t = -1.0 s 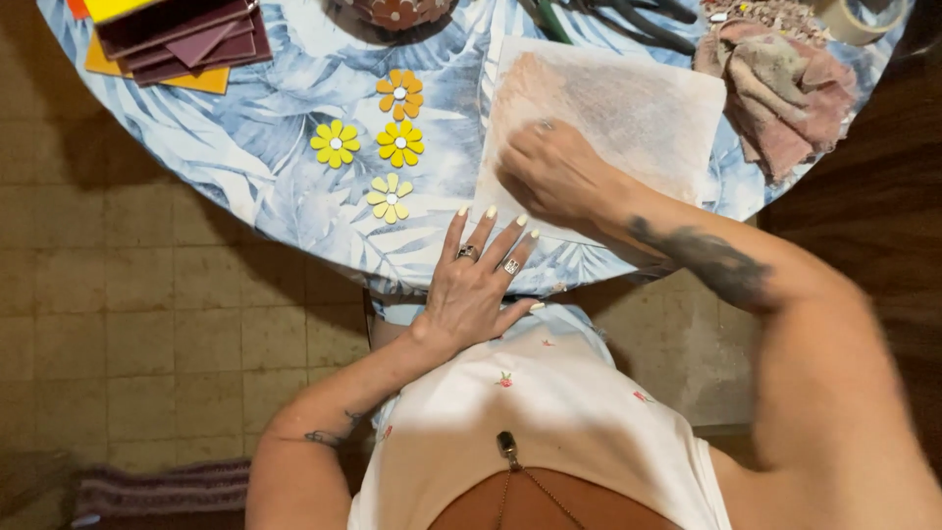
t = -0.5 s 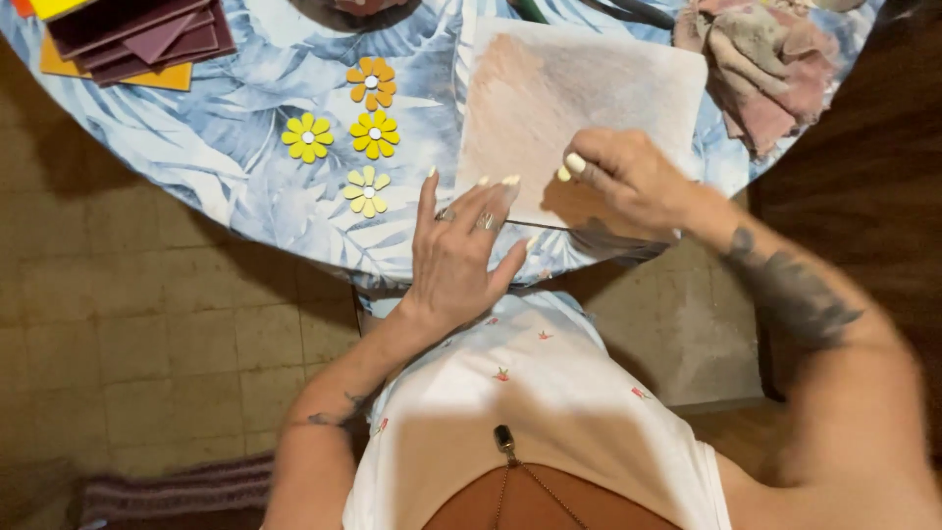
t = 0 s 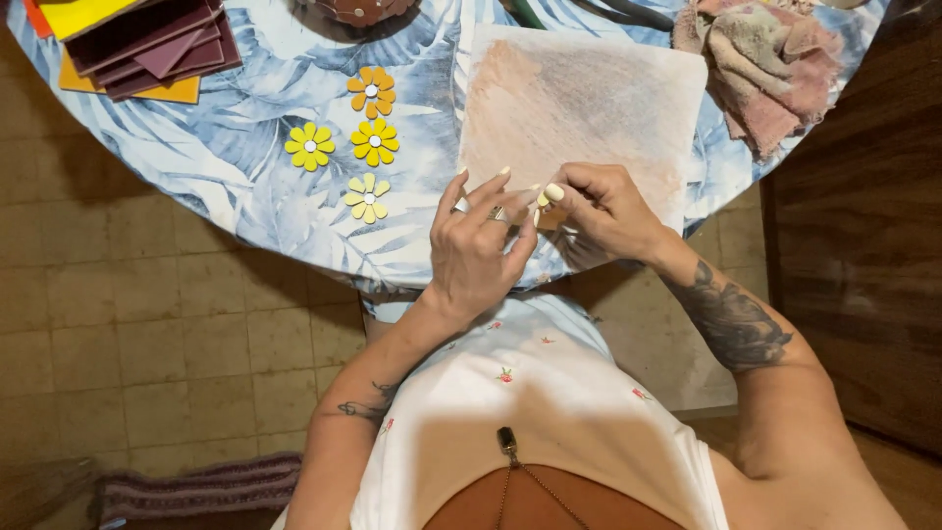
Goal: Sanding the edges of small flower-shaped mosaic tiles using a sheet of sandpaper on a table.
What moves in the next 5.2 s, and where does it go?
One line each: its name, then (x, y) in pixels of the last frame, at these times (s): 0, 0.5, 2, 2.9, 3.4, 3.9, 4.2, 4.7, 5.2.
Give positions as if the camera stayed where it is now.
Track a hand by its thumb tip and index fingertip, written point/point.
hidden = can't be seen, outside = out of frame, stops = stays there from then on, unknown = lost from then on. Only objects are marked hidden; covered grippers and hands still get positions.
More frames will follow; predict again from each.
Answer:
small pale yellow petal tile: (543, 199) (560, 220) hidden (555, 207) hidden hidden hidden hidden (540, 206)
left hand: (529, 218)/(534, 198) (537, 238)/(531, 220) (532, 289)/(517, 221) (549, 225)/(548, 201) (538, 285)/(532, 227) (534, 295)/(532, 226) (537, 297)/(533, 228) (537, 299)/(534, 227) (524, 233)/(532, 182)
right hand: (549, 194)/(554, 211) (564, 208)/(566, 209) (581, 224)/(584, 217) (566, 198)/(564, 217) (584, 214)/(592, 214) (561, 212)/(571, 209) (528, 203)/(546, 206) (602, 211)/(609, 206) (548, 211)/(545, 226)

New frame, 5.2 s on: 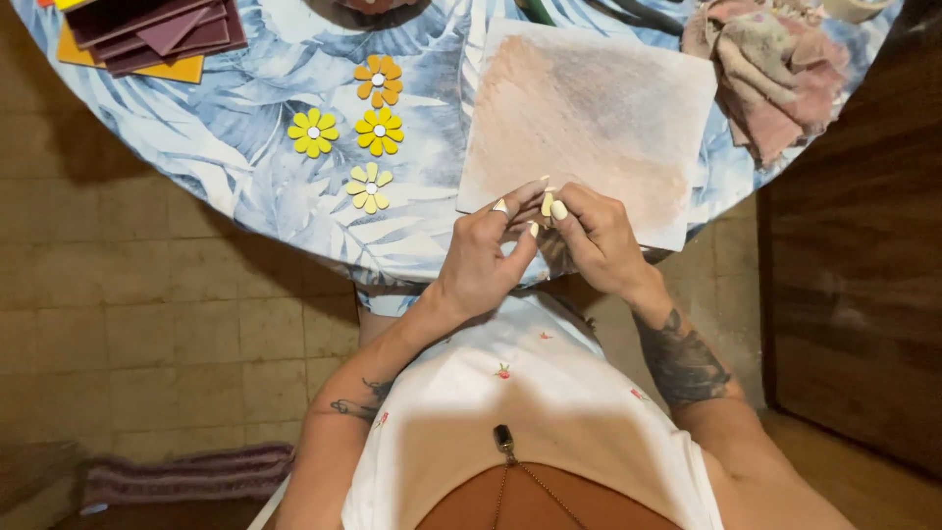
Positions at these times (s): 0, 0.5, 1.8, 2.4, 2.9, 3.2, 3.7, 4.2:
small pale yellow petal tile: (548, 205) (550, 213) (415, 194) (470, 200) (509, 206) (530, 210) (561, 215) (519, 204)
left hand: (530, 231)/(541, 180) (537, 230)/(548, 195) (377, 211)/(375, 183) (460, 212)/(459, 188) (506, 273)/(498, 215) (507, 280)/(496, 216) (509, 251)/(499, 199) (497, 215)/(494, 182)
right hand: (555, 210)/(551, 225) (558, 212)/(555, 235) (420, 188)/(426, 210) (482, 194)/(482, 218) (559, 211)/(562, 213) (508, 193)/(515, 189) (574, 220)/(577, 218) (532, 199)/(529, 213)

